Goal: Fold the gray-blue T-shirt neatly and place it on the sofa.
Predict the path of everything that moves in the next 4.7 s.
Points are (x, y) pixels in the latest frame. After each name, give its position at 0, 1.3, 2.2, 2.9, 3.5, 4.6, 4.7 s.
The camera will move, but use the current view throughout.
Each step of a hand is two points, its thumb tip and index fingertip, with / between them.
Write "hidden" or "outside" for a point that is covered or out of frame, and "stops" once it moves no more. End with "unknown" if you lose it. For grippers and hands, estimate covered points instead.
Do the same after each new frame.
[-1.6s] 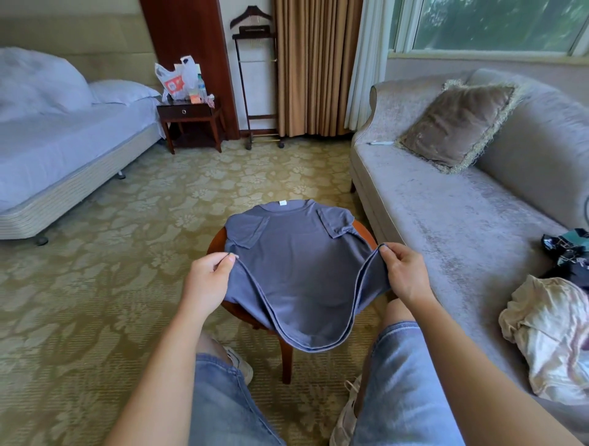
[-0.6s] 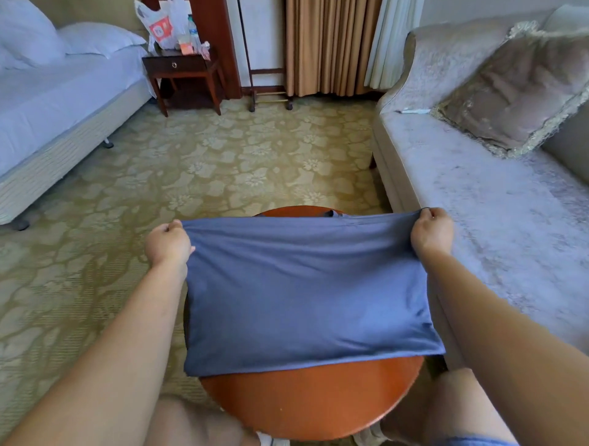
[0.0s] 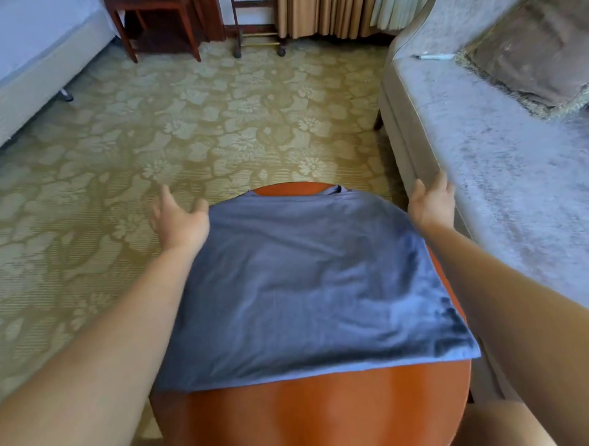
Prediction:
gray-blue T-shirt: (308, 285) (311, 300) (314, 300) (309, 298) (324, 304) (387, 303) (376, 300)
left hand: (201, 200)/(162, 186) (238, 318)/(205, 293) (215, 311)/(177, 274) (200, 318)/(212, 292) (253, 299)/(253, 249) (388, 352)/(362, 305) (381, 350)/(354, 301)
right hand: (419, 181)/(438, 173) (337, 327)/(360, 289) (337, 326)/(360, 289) (330, 324)/(353, 287) (427, 319)/(415, 315) (485, 328)/(473, 298) (424, 333)/(413, 294)

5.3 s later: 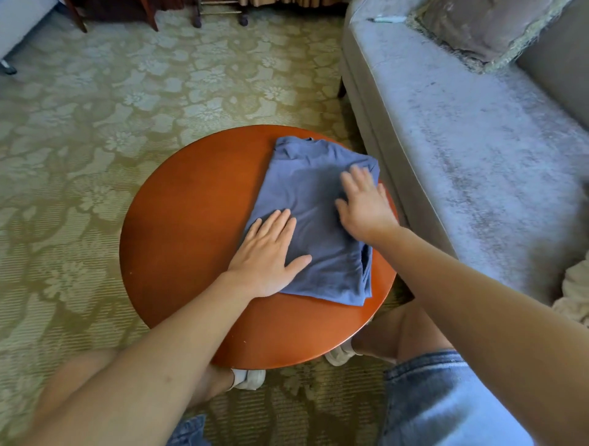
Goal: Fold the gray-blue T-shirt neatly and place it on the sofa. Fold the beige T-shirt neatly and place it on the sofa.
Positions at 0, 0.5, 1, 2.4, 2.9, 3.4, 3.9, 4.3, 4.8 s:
gray-blue T-shirt: (315, 216) (276, 215) (285, 217) (294, 245) outside outside outside stops
beige T-shirt: (575, 294) (575, 294) (575, 294) (575, 294) (575, 294) (575, 294) (575, 294) (575, 294) (573, 319)
left hand: (307, 252)/(292, 211) (208, 208)/(171, 184) (230, 210)/(193, 190) (227, 219)/(220, 195) (516, 258)/(505, 183) outside outside outside (509, 252)/(492, 223)
right hand: (340, 198)/(347, 170) (327, 199)/(346, 179) (345, 202)/(382, 175) (382, 229)/(373, 201) outside unknown

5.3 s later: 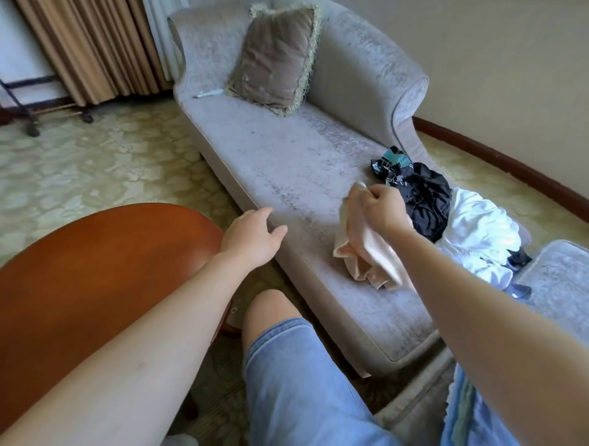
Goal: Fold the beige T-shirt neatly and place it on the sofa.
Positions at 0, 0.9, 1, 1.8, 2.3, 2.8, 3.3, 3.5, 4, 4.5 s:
beige T-shirt: (366, 241) outside outside (70, 312) (63, 324) (48, 334) (73, 314) (72, 314) (47, 313) (34, 350)
left hand: (284, 221)/(270, 204) outside outside (84, 226)/(35, 205) (26, 250)/(19, 225) (6, 241)/(9, 215) (57, 225)/(11, 202) (44, 223)/outside (6, 264)/(3, 242) (33, 252)/(13, 213)
right hand: (364, 189)/(364, 209) (12, 14)/(12, 23) (63, 81)/(62, 101) (74, 202)/(74, 214) (75, 250)/(67, 245) (51, 239)/(27, 241) outside outside (104, 159)/(108, 176) (39, 260)/(64, 258)

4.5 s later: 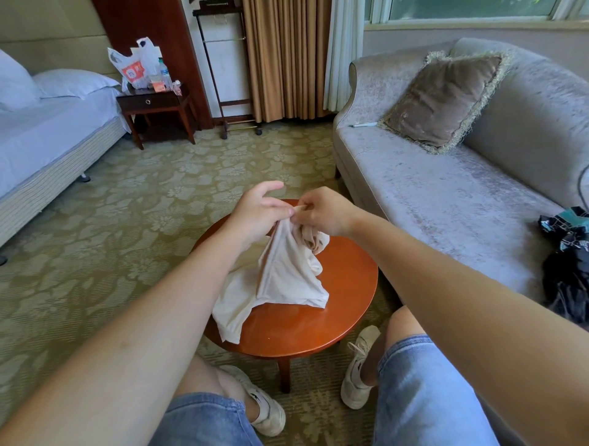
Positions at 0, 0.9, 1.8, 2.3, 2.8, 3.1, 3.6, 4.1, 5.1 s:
beige T-shirt: (279, 271) (277, 259) (276, 259) (261, 194) (293, 188) (291, 204) (300, 208) (313, 240) (297, 233)
left hand: (291, 211)/(283, 185) (272, 220)/(268, 236) (222, 214)/(223, 205) (148, 103)/(143, 91) outside (106, 11)/(96, 1) (202, 119)/(209, 118) (257, 177)/(242, 157) (258, 101)/(258, 75)
right hand: (294, 218)/(302, 221) (341, 206)/(339, 194) (354, 197)/(347, 207) (402, 73)/(377, 84) outside outside (366, 77)/(356, 81) (308, 128)/(309, 143) (264, 132)/(280, 130)

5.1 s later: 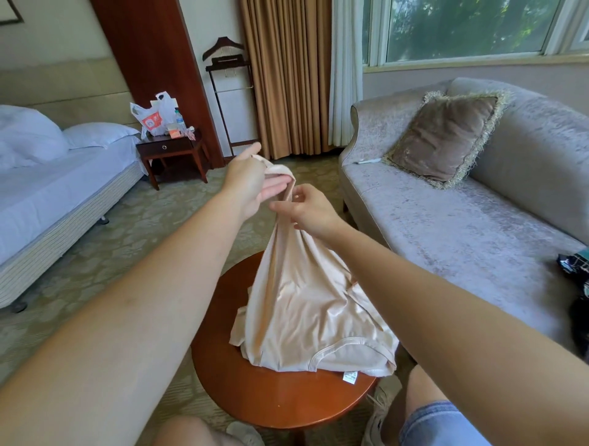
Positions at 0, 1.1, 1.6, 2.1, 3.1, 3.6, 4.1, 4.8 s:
beige T-shirt: (304, 299) (293, 302) (284, 295) (294, 273) (264, 292) (256, 228) (250, 176) (291, 355)
left hand: (262, 175)/(262, 150) (282, 218)/(274, 223) (228, 198)/(228, 200) (230, 201)/(227, 180) (89, 86)/(93, 94) (165, 105)/(162, 114) (127, 147)/(127, 140) (213, 397)/(211, 399)
right hand: (268, 204)/(284, 198) (279, 217)/(282, 222) (312, 247)/(313, 251) (332, 164)/(327, 169) (403, 31)/(391, 40) (301, 101)/(300, 102) (342, 97)/(344, 94) (400, 349)/(399, 345)

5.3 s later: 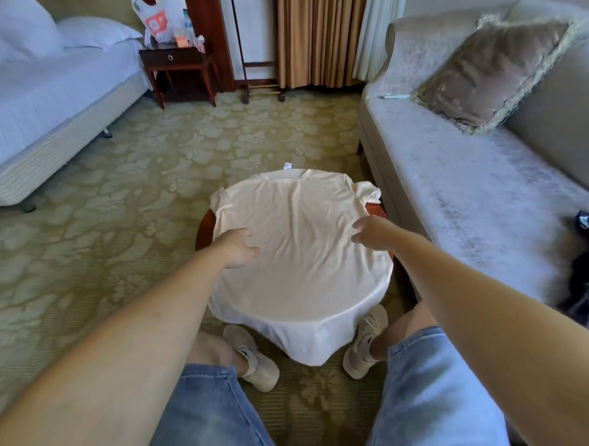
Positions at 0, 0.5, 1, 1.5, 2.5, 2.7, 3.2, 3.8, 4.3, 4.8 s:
beige T-shirt: (299, 257) (292, 255) (296, 255) (303, 259) (301, 261) (302, 259) (305, 257) (299, 257) (293, 261) (283, 250)
left hand: (263, 248)/(249, 232) (270, 227)/(257, 215) (279, 241)/(260, 225) (286, 254)/(268, 238) (203, 225)/(174, 212) (203, 227)/(197, 205) (258, 206)/(240, 187) (251, 224)/(238, 210) (248, 221)/(231, 216) (348, 225)/(337, 208)
right hand: (353, 236)/(355, 227) (297, 228)/(308, 211) (307, 242)/(320, 222) (311, 254)/(331, 240) (274, 227)/(285, 213) (274, 227)/(285, 212) (280, 224)/(292, 206) (260, 226)/(268, 213) (349, 219)/(368, 210) (392, 213)/(397, 218)

